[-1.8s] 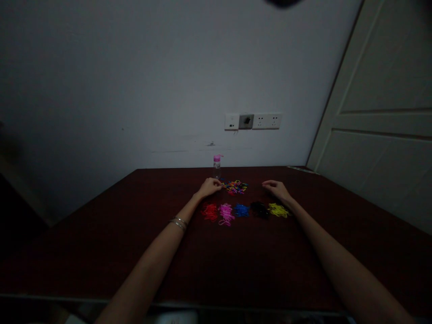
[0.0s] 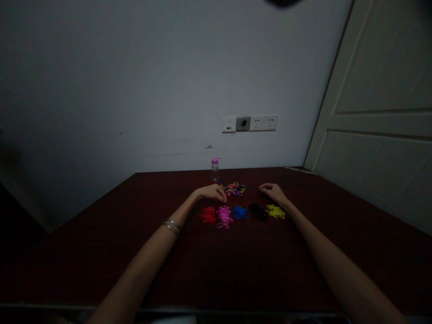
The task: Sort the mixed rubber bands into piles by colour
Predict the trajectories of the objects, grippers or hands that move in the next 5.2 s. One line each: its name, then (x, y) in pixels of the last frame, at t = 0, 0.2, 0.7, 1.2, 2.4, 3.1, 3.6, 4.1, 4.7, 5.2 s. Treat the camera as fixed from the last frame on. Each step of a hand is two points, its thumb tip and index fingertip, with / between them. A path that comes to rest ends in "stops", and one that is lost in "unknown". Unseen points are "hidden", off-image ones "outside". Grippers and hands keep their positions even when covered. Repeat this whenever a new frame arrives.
pink rubber band: hidden hidden hidden hidden hidden hidden hidden hidden (224, 193) (222, 204)
left hand: (224, 202)/(226, 202) (227, 197)/(229, 197) (227, 197)/(229, 197) (225, 195)/(226, 196) (205, 184)/(205, 190) (204, 185)/(204, 190) (205, 186)/(206, 190) (223, 194)/(224, 193) (222, 194)/(223, 195) (220, 203)/(221, 203)
right hand: (261, 189)/(259, 189) (261, 190)/(259, 190) (260, 190)/(259, 190) (261, 190)/(259, 190) (229, 204)/(221, 204) (218, 201)/(211, 198) (267, 187)/(264, 184) (272, 191)/(269, 189) stops

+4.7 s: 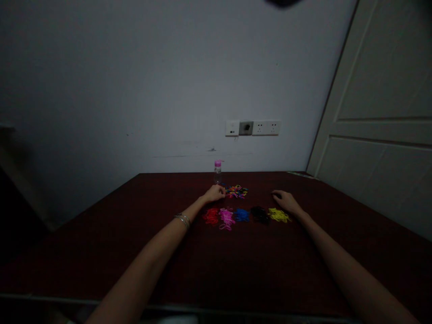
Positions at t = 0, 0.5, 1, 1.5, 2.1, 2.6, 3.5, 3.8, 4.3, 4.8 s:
pink rubber band: (226, 195) (224, 207) hidden hidden hidden hidden hidden hidden hidden hidden
left hand: (224, 196)/(225, 198) (222, 205)/(223, 206) (217, 188)/(217, 193) (214, 187)/(216, 193) (214, 188)/(215, 193) (214, 188)/(215, 193) (214, 188)/(216, 193) (215, 189)/(216, 194) (223, 195)/(223, 195) (228, 197)/(228, 197)
right hand: (274, 196)/(271, 193) (274, 196)/(269, 193) (275, 196)/(270, 194) (253, 193)/(251, 194) (242, 197)/(244, 198) (246, 196)/(245, 197) (245, 200)/(244, 201) (258, 192)/(258, 195) (266, 193)/(265, 194) (266, 194)/(265, 195)

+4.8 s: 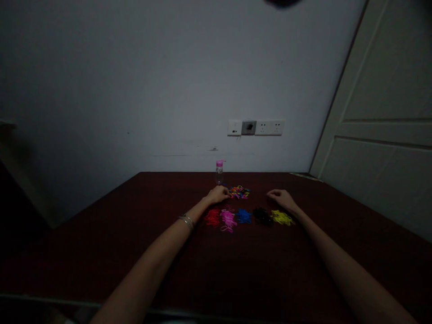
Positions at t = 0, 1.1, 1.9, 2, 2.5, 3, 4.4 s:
blue rubber band: hidden (228, 194) (252, 206) (250, 209) (249, 213) hidden hidden
left hand: (229, 197)/(229, 197) (227, 195)/(227, 196) (252, 206)/(254, 207) (250, 209)/(251, 209) (247, 213)/(249, 214) (228, 183)/(227, 190) (211, 184)/(212, 191)
right hand: (268, 195)/(267, 196) (269, 196)/(267, 197) (269, 196)/(266, 197) (268, 196)/(266, 197) (269, 196)/(266, 197) (268, 196)/(266, 197) (231, 201)/(234, 201)

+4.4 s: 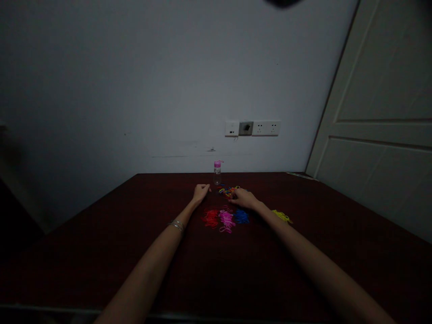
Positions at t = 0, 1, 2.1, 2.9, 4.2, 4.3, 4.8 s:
pink rubber band: hidden hidden hidden hidden (238, 197) (232, 200) (228, 209)
left hand: (209, 185)/(211, 192) (212, 188)/(212, 192) (217, 199)/(217, 200) (207, 186)/(206, 192) stops
right hand: (229, 201)/(232, 202) (262, 191)/(261, 195) (277, 197)/(275, 199) (267, 198)/(265, 199) (242, 197)/(238, 196) (237, 199)/(232, 198) (233, 207)/(227, 207)

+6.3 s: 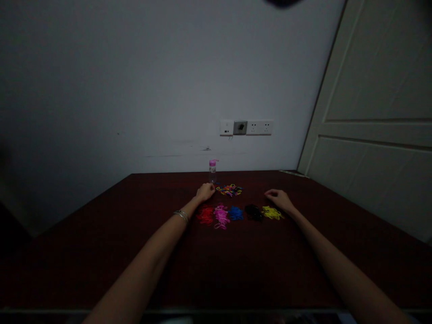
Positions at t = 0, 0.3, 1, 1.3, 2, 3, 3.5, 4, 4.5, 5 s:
black rubber band: hidden (217, 189) (237, 197) (248, 204) (252, 205) hidden hidden hidden hidden hidden
yellow rubber band: hidden hidden hidden hidden hidden hidden (240, 190) (250, 192) (264, 206) hidden
left hand: (214, 191)/(215, 192) (215, 189)/(215, 189) (235, 196)/(236, 196) (247, 203)/(247, 203) (250, 204)/(251, 206) (202, 182)/(205, 188) (201, 182)/(205, 188) (201, 182)/(205, 188) (201, 183)/(205, 188) (208, 190)/(208, 189)
right hand: (268, 196)/(265, 196) (267, 196)/(264, 196) (267, 196)/(264, 195) (267, 196)/(264, 196) (267, 196)/(265, 196) (262, 193)/(260, 193) (243, 192)/(238, 190) (253, 194)/(248, 192) (267, 203)/(262, 201) (262, 194)/(262, 190)

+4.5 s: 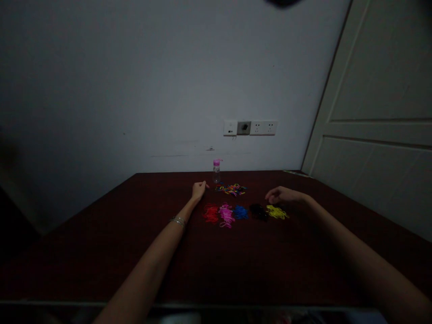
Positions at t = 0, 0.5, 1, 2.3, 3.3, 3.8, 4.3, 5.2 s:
black rubber band: hidden hidden (217, 189) (269, 202) hidden hidden hidden hidden
yellow rubber band: hidden hidden hidden hidden hidden (242, 192) (251, 192) hidden
left hand: (205, 182)/(209, 187) (212, 189)/(212, 189) (217, 189)/(214, 189) (267, 200)/(269, 201) (210, 185)/(212, 187) (211, 187)/(213, 188) stops
right hand: (272, 202)/(266, 200) (266, 194)/(266, 190) (267, 194)/(266, 190) (267, 194)/(267, 190) (266, 194)/(263, 191) (243, 194)/(239, 190) (254, 193)/(248, 190) (270, 195)/(268, 193)

